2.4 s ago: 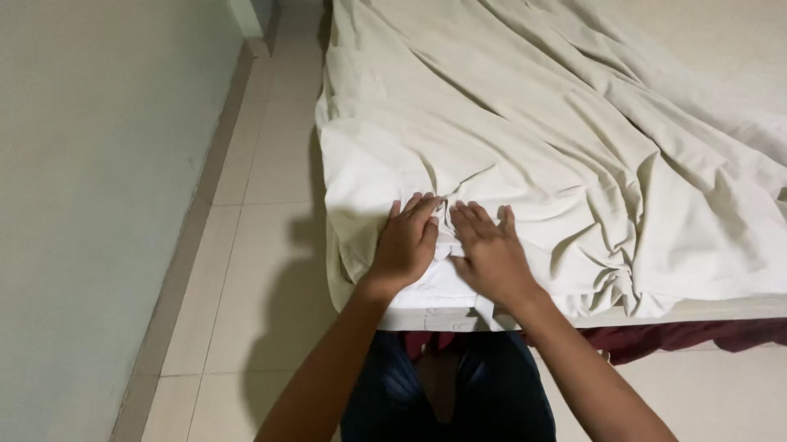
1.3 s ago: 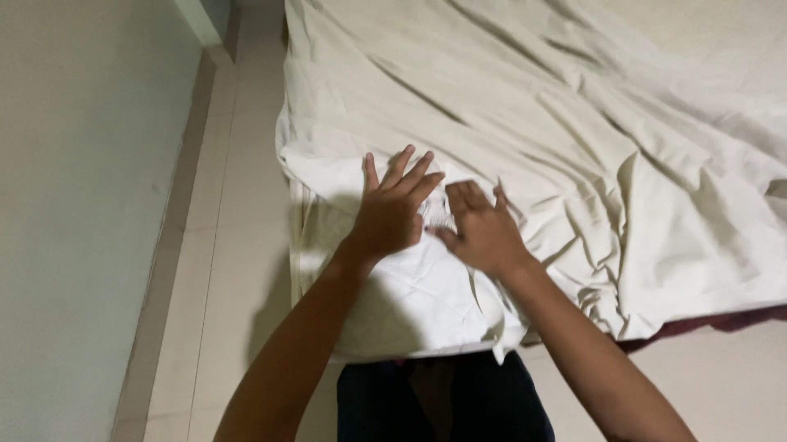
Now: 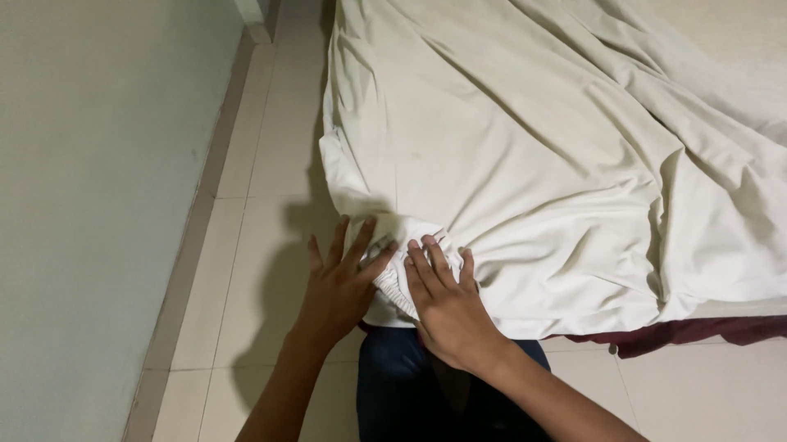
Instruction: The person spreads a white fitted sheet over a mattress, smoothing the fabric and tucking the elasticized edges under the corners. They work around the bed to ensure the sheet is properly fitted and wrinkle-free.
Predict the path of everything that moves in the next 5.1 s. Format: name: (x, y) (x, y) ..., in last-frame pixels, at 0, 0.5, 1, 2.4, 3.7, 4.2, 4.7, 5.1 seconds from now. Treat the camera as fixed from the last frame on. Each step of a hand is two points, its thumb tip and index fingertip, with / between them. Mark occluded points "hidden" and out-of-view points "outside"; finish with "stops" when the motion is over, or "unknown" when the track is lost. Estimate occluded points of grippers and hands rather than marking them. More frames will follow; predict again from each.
white fitted sheet: (529, 153) (530, 151) (522, 148) (545, 147) (457, 61) stops
left hand: (371, 280)/(394, 243) (359, 276)/(368, 228) (329, 328)/(336, 283) (480, 234)/(470, 186) (422, 251)/(397, 197) (464, 209)/(457, 151) (659, 184)/(674, 115) outside
right hand: (415, 314)/(413, 258) (405, 296)/(407, 236) (374, 347)/(362, 317) (485, 227)/(505, 181) (469, 246)/(485, 192) (526, 219)/(560, 162) (760, 211)/outside outside

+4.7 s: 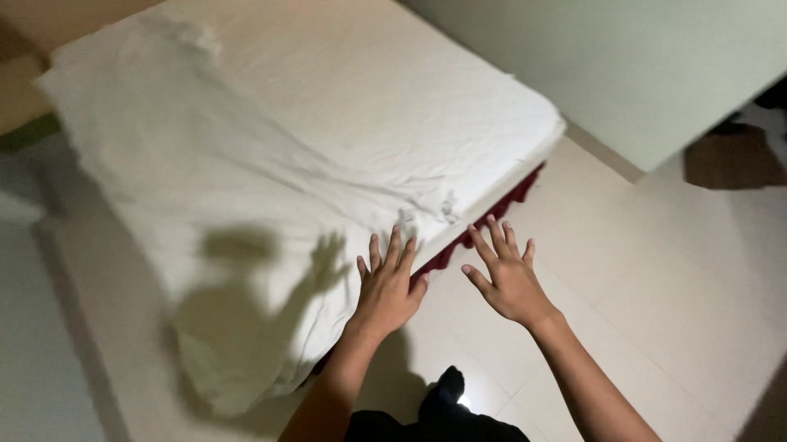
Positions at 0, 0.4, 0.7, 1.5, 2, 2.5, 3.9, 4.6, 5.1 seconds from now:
left hand: (426, 278)/(411, 237) (500, 227)/(490, 191) (544, 191)/(538, 158) (577, 145)/(574, 120) (602, 117)/(597, 96) (616, 111)/(610, 87) (637, 138)/(605, 133) (648, 152)/(621, 155) (643, 152)/(615, 156)
right hand: (465, 268)/(473, 227) (529, 224)/(545, 189) (564, 189)/(584, 159) (610, 141)/(633, 121) (640, 114)/(657, 94) (656, 103)/(668, 85) (637, 113)/(613, 92) (641, 118)/(606, 106) (632, 124)/(601, 109)

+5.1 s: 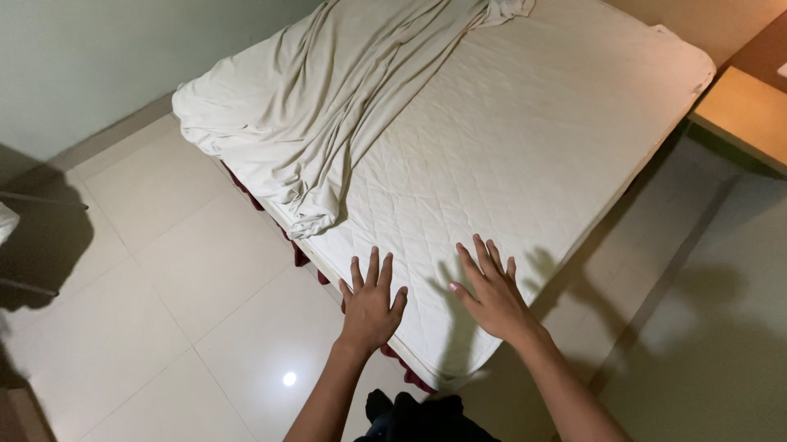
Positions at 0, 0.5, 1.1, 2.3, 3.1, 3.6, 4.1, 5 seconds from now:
white fitted sheet: (320, 98) (320, 98) (320, 98) (320, 98) (321, 216) (324, 218) (335, 215) (370, 238)
left hand: (405, 289)/(388, 254) (405, 281)/(385, 248) (399, 276)/(377, 253) (361, 264)/(336, 241) (354, 252)/(351, 250) (362, 260)/(335, 229) (376, 271)/(361, 235) (403, 301)/(378, 270)
right hand: (453, 284)/(461, 244) (451, 273)/(455, 232) (420, 264)/(417, 231) (364, 264)/(359, 233) (351, 230)/(349, 191) (382, 242)/(352, 215) (399, 255)/(374, 231) (436, 271)/(410, 257)

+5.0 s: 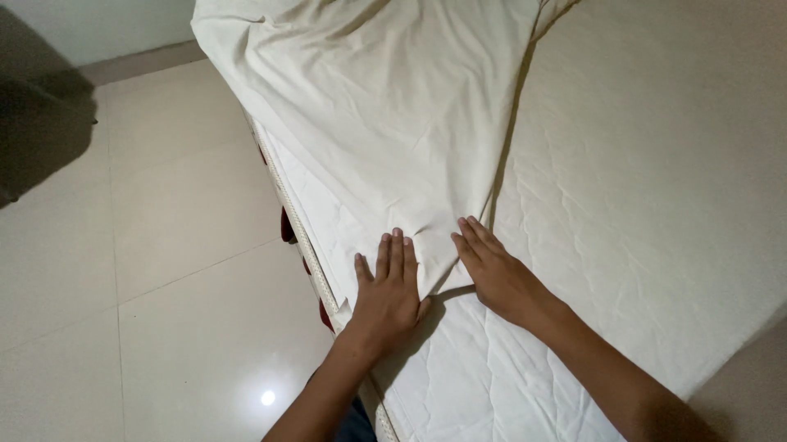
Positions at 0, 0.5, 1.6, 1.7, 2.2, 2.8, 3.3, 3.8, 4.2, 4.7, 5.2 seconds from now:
white fitted sheet: (381, 104) (387, 90) (377, 83) (372, 83) (376, 91) (373, 85) (376, 86) (387, 105) (390, 128) (379, 124) (383, 126)
left hand: (430, 297)/(405, 242) (445, 257)/(436, 190) (430, 231)/(428, 179) (425, 237)/(426, 182) (443, 212)/(425, 162) (428, 244)/(434, 193) (431, 227)/(425, 178) (407, 262)/(412, 213) (378, 300)/(393, 247) (448, 262)/(427, 205) (426, 278)/(422, 228)
right hand: (492, 266)/(457, 235) (529, 217)/(498, 166) (524, 205)/(496, 169) (530, 211)/(499, 171) (449, 215)/(477, 145) (449, 232)/(453, 160) (467, 220)/(451, 171) (464, 249)/(442, 217) (471, 289)/(438, 240) (437, 264)/(433, 197) (451, 271)/(433, 216)

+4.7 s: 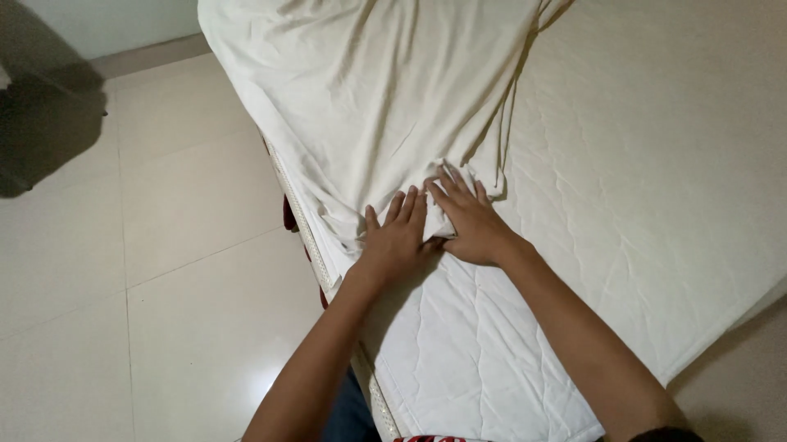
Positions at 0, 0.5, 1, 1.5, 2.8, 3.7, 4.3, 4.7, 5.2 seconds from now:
left hand: (442, 243)/(422, 187) (420, 258)/(417, 210) (422, 280)/(430, 232) (445, 260)/(421, 201) (421, 237)/(421, 192) (413, 227)/(404, 190) (416, 219)/(413, 173) (417, 218)/(401, 179) (430, 235)/(429, 209)
right hand: (432, 246)/(429, 180) (446, 253)/(428, 199) (466, 273)/(444, 231) (463, 263)/(461, 178) (442, 192)/(439, 177) (421, 236)/(427, 168) (418, 215)/(418, 180) (422, 221)/(424, 175) (461, 224)/(443, 201)

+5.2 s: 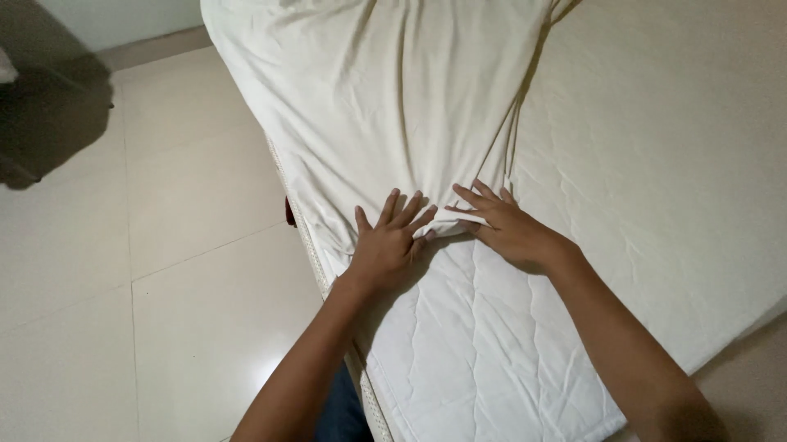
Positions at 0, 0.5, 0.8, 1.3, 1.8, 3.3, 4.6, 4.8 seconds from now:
white fitted sheet: (381, 98) (388, 97) (382, 92) (380, 100) (378, 103) (389, 99) (495, 152) (475, 149)
left hand: (432, 237)/(433, 209) (428, 249)/(430, 222) (413, 208)/(402, 179) (401, 238)/(396, 168) (409, 226)/(405, 187) (427, 221)/(412, 180) (501, 316)/(483, 242) (483, 303)/(459, 244)
right hand: (465, 226)/(448, 200) (456, 222)/(451, 193) (443, 217)/(442, 159) (425, 202)/(426, 171) (409, 238)/(422, 165) (467, 212)/(446, 174) (517, 337)/(512, 245) (508, 295)/(486, 242)

